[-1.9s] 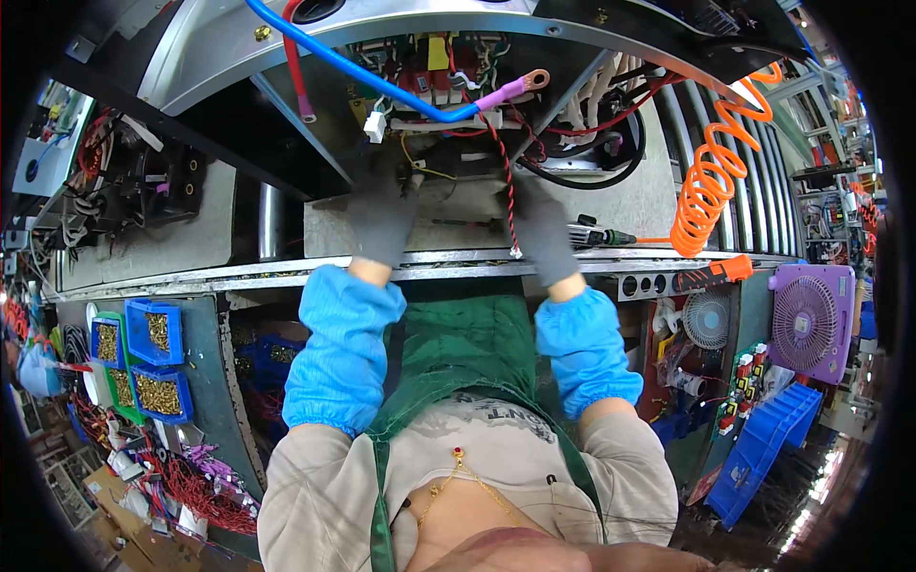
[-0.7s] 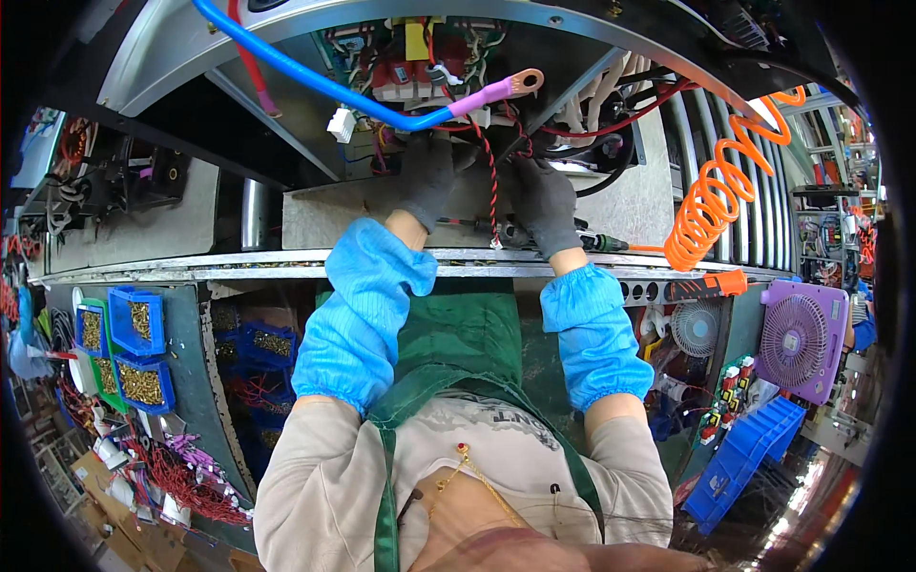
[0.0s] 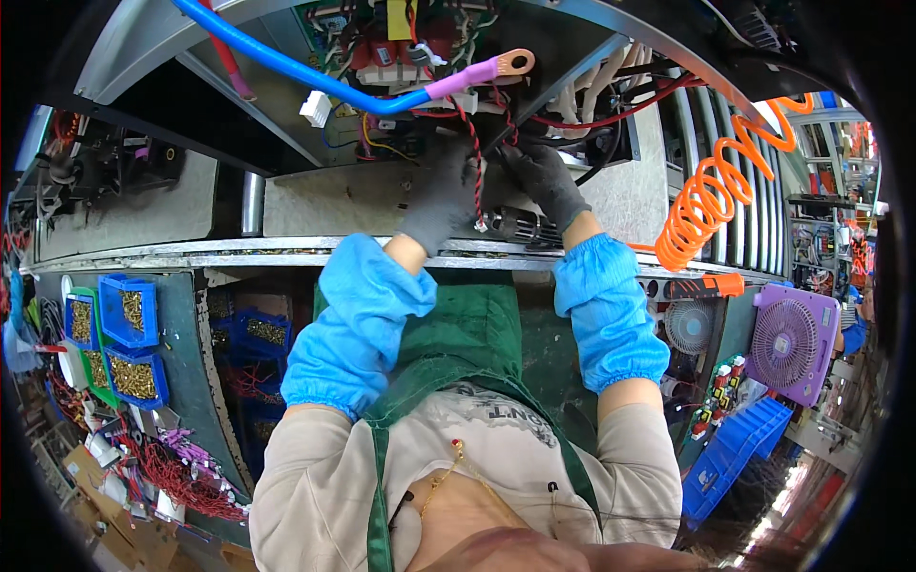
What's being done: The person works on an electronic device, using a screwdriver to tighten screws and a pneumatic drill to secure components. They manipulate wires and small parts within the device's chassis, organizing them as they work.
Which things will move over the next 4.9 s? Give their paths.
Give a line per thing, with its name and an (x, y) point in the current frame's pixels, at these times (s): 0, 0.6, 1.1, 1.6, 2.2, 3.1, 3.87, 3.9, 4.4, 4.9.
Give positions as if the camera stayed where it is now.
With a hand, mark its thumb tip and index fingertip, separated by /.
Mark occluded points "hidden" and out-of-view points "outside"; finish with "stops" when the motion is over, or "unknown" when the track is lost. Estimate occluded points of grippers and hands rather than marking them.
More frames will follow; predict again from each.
thin yellow wire: (375, 144) (375, 144) hidden hidden hidden hidden hidden hidden hidden (375, 123)
left hand: (484, 169)/(473, 161) (457, 191)/(469, 177) (423, 140)/(411, 122) (393, 134)/(413, 126) (418, 137)/(412, 124) (424, 144)/(413, 136) (402, 131)/(385, 119) (401, 131)/(385, 118) (398, 131)/(384, 113) (402, 124)/(371, 115)
right hand: (507, 154)/(499, 157) (509, 163)/(505, 156) (509, 153)/(503, 146) (499, 171)/(504, 156) (499, 180)/(508, 157) (475, 197)/(471, 178) (431, 141)/(420, 130) (433, 144)/(420, 130) (424, 142)/(422, 131) (437, 142)/(428, 131)

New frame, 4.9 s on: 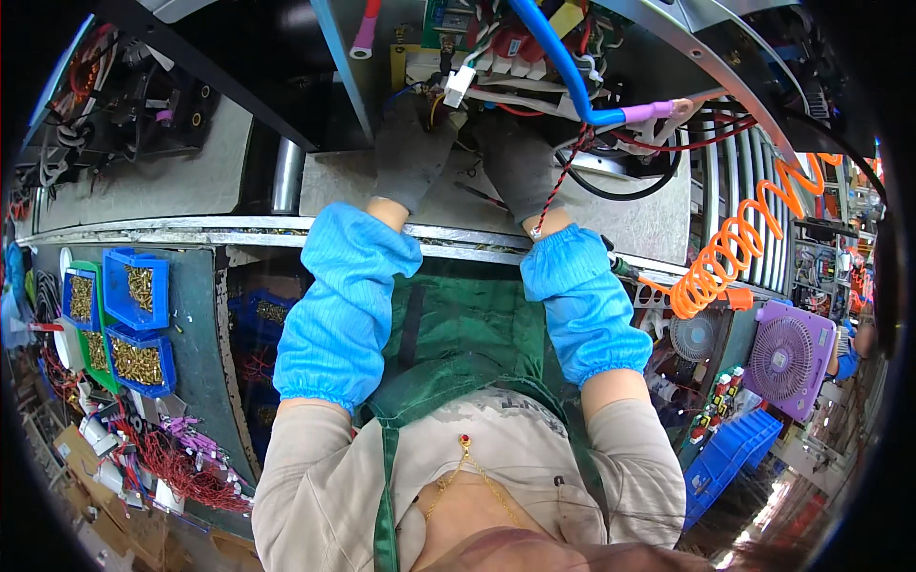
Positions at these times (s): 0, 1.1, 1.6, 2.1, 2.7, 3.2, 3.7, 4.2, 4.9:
thin yellow wire: (434, 109) (439, 105) (442, 132) (442, 132) (442, 132) (438, 114) (439, 110) (436, 104) (466, 120)
left hand: (459, 113)/(426, 100) (454, 113)/(432, 105) (353, 184)/(351, 174) (360, 188)/(359, 177) (441, 145)/(427, 122) (439, 148)/(443, 128) stops
right hand: (489, 136)/(481, 124) (473, 124)/(482, 126) (505, 213)/(511, 202) (410, 186)/(413, 179) (482, 168)/(483, 155) (468, 147)/(479, 133) (457, 142)/(465, 125) (464, 138)/(457, 115) (473, 175)/(480, 154)

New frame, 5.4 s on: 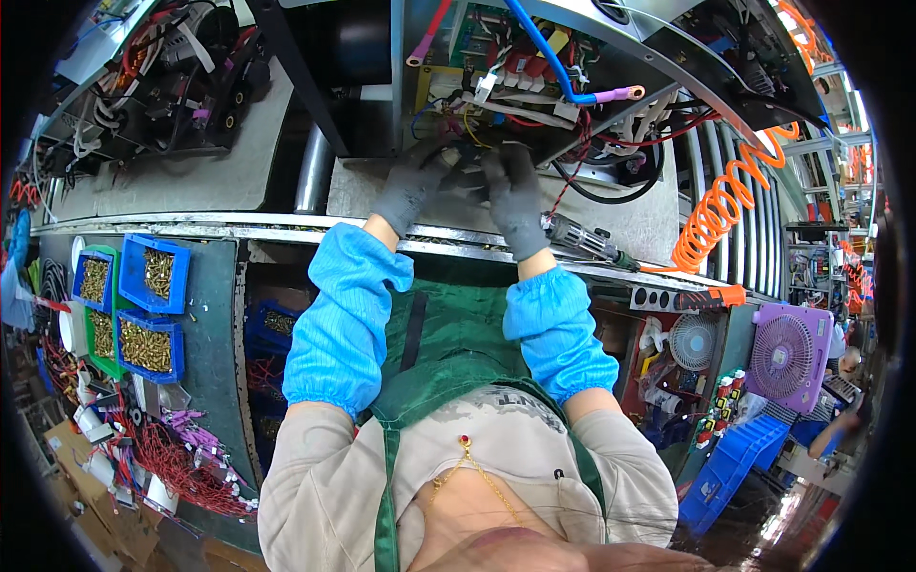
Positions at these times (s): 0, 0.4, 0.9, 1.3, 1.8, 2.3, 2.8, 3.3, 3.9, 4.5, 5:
thin yellow wire: (471, 136) (461, 127) (462, 129) (467, 132) (464, 141) (459, 143) (452, 145) (449, 146) (445, 144) (452, 138) (455, 137)
left hand: (455, 158)/(451, 145) (452, 158)/(453, 148) (452, 157)/(451, 145) (456, 155)/(458, 139) (455, 143)/(451, 127) (454, 140)/(451, 121) (445, 135)/(441, 119) (443, 137)/(437, 115) (451, 132)/(435, 113) (464, 126)/(451, 115) (453, 125)/(452, 119)
right hand: (487, 167)/(488, 152) (472, 162)/(473, 151) (469, 165)/(465, 150) (489, 148)/(490, 126) (482, 141)/(493, 138) (481, 143)/(483, 138) (481, 140)/(487, 132) (479, 139)/(484, 136) (474, 139)/(485, 134) (474, 127)/(483, 132) (477, 129)/(482, 131)

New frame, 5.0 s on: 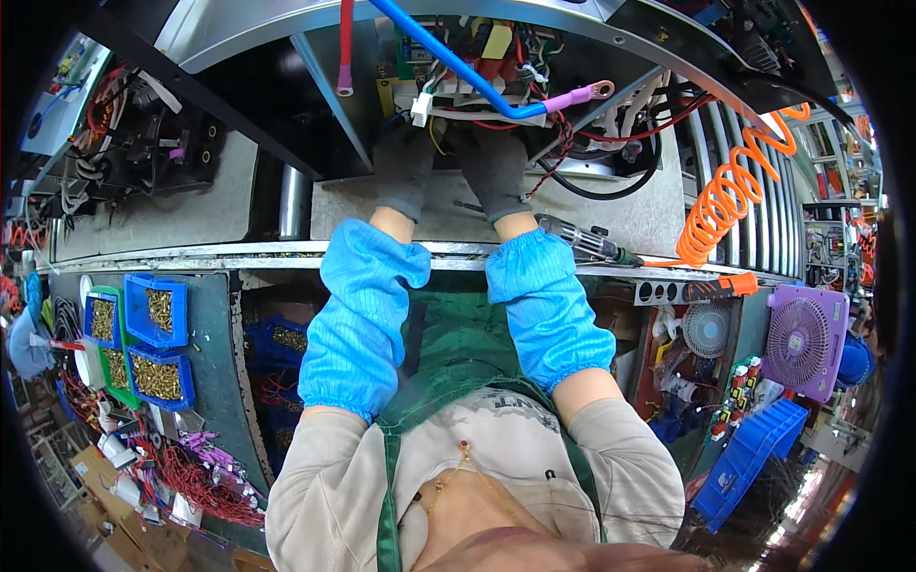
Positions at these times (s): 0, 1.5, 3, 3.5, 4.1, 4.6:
pneumatic screwdriver: (572, 237) (554, 233) (509, 253) (504, 258) stops
orange coiled air hose: (727, 190) (727, 190) (709, 222) (704, 228) stops
right hand: (453, 132)/(460, 132) (552, 245)/(569, 218) (515, 284)/(528, 215) (505, 288)/(521, 218) (500, 295)/(515, 223) (520, 280)/(518, 220)

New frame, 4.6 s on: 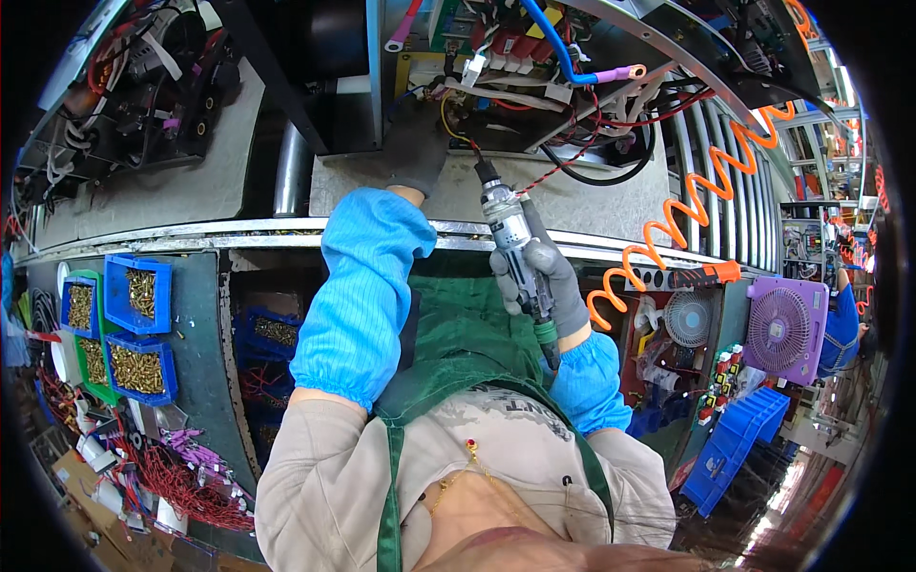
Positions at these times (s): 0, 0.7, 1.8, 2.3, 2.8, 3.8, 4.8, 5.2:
pneumatic screwdriver: (510, 235) (498, 238) (479, 239) (470, 241) (456, 234) (452, 235) (469, 235) (474, 235)
orange coiled air hose: (694, 207) (693, 209) (684, 215) (679, 219) (672, 213) (668, 210) (680, 204) (692, 203)
left hand: (448, 117)/(442, 100) (446, 122)/(443, 101) (449, 112)/(425, 104) (455, 109)/(432, 97) (456, 122)/(434, 110) (462, 123)/(437, 111) (466, 121)/(439, 109) (471, 115)/(442, 103)
right hand: (530, 255)/(520, 202) (527, 246)/(510, 199) (486, 257)/(495, 200) (472, 256)/(487, 197) (440, 257)/(473, 198) (445, 246)/(472, 194) (461, 257)/(485, 194) (466, 253)/(487, 195)

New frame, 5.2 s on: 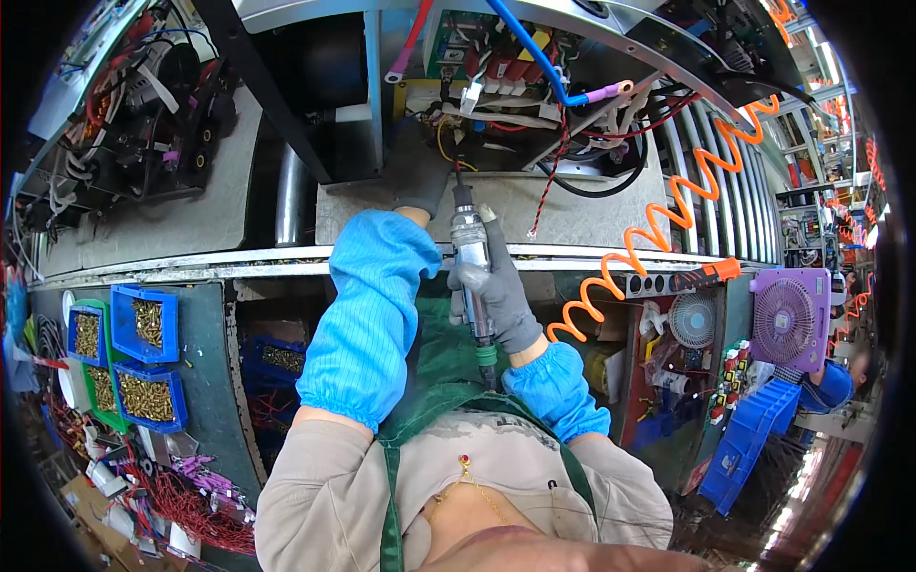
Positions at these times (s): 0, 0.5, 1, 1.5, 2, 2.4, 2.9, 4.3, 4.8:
pneumatic screwdriver: (471, 255) (475, 252) (613, 314) (651, 317) (643, 310) (636, 304) (636, 304) (636, 304) hidden
orange coiled air hose: (678, 206) (701, 211) (754, 242) (751, 241) (740, 215) stops
red and black twisted wire: (552, 172) (552, 172) (552, 172) (552, 172) (552, 172) (552, 172) (552, 172) (516, 138) (565, 139)
left hand: (462, 135)/(433, 126) (449, 136)/(420, 130) (441, 137)/(412, 122) (441, 133)/(407, 107) (438, 130)/(411, 106) (427, 140)/(413, 117) (461, 159)/(446, 139) (436, 137)/(403, 118) (327, 209)/(324, 197)
right hand: (465, 272)/(482, 214) (481, 257)/(479, 214) (600, 338)/(599, 308) (646, 328)/(647, 322) (606, 280)/(609, 275) (466, 187)/(466, 178) (464, 163)/(469, 155) (443, 180)/(447, 176) (649, 182)/(644, 161)

